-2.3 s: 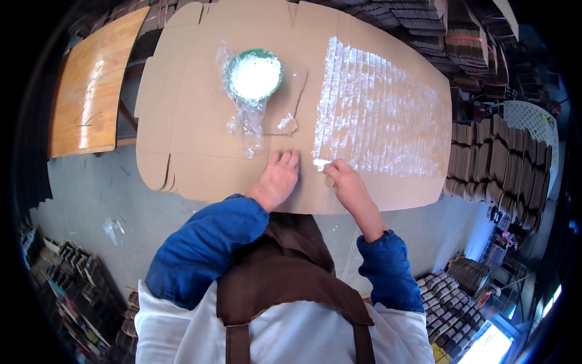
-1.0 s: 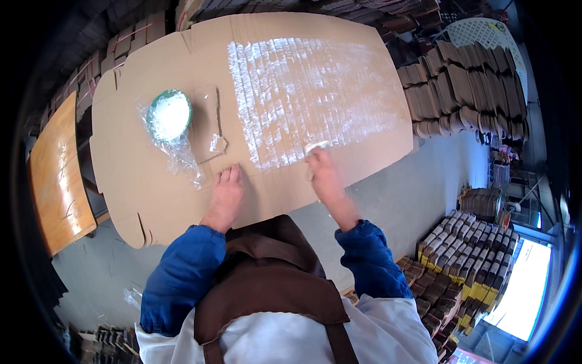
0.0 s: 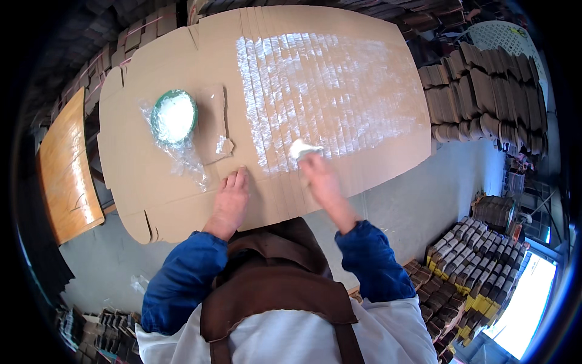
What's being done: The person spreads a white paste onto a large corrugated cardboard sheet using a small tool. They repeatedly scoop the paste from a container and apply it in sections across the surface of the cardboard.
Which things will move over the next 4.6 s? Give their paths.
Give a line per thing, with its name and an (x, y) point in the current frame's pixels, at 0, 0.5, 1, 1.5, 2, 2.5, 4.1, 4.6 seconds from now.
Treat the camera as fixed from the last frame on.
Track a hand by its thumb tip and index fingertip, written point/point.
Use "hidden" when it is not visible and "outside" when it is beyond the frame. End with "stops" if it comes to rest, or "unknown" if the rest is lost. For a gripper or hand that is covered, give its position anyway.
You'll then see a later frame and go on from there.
small glue brush: (302, 152) (295, 126) (287, 130) (282, 107) (279, 97) (267, 160) (366, 141) (320, 119)
right hand: (327, 165)/(318, 154) (306, 147)/(298, 136) (304, 141)/(296, 132) (290, 120)/(285, 112) (289, 109)/(284, 99) (284, 167)/(277, 157) (370, 155)/(364, 147) (323, 139)/(315, 130)

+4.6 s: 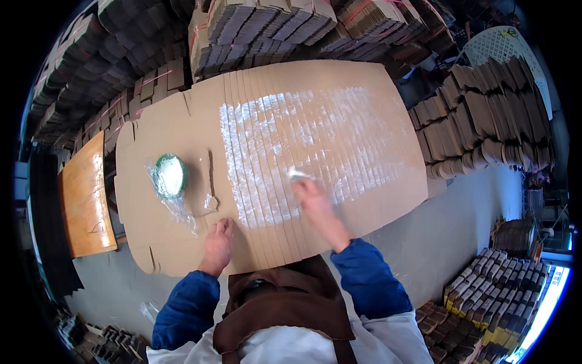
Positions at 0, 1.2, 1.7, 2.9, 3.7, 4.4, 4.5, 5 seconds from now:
small glue brush: (296, 177) (236, 117) (238, 112) (325, 92) (291, 101) (314, 111) (304, 120) (318, 95)
left hand: (232, 237)/(230, 219) (200, 146)/(212, 130) (204, 145)/(214, 130) (204, 148)/(213, 131) stops
right hand: (300, 195)/(291, 187) (243, 133)/(238, 126) (247, 122)/(245, 118) (319, 91)/(322, 90) (301, 90)/(308, 92) (312, 131)/(308, 123) (310, 132)/(307, 125) (310, 106)/(308, 99)

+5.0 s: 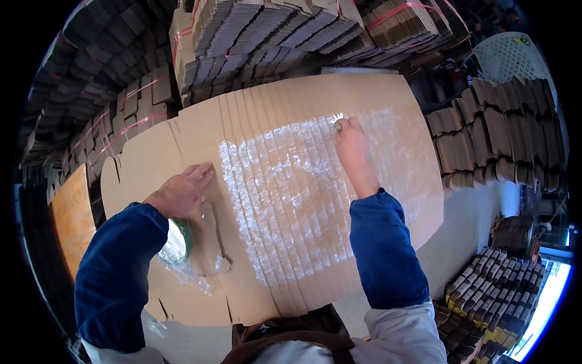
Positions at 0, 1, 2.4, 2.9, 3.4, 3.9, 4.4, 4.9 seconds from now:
small glue brush: (338, 123) (286, 173) (336, 171) (306, 174) (330, 165) (322, 204) (311, 198) (318, 188)
right hand: (329, 137)/(327, 128) (318, 167)/(313, 157) (330, 189)/(328, 179) (305, 197)/(301, 188) (336, 178)/(334, 169) (337, 216)/(331, 205) (315, 221)/(309, 213) (317, 210)/(314, 203)

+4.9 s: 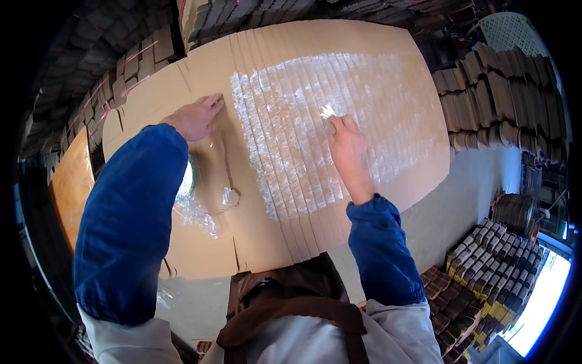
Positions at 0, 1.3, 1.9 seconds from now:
small glue brush: (329, 116) (390, 160) (376, 155)
right hand: (328, 139)/(325, 132) (383, 182)/(382, 170) (377, 178)/(375, 164)

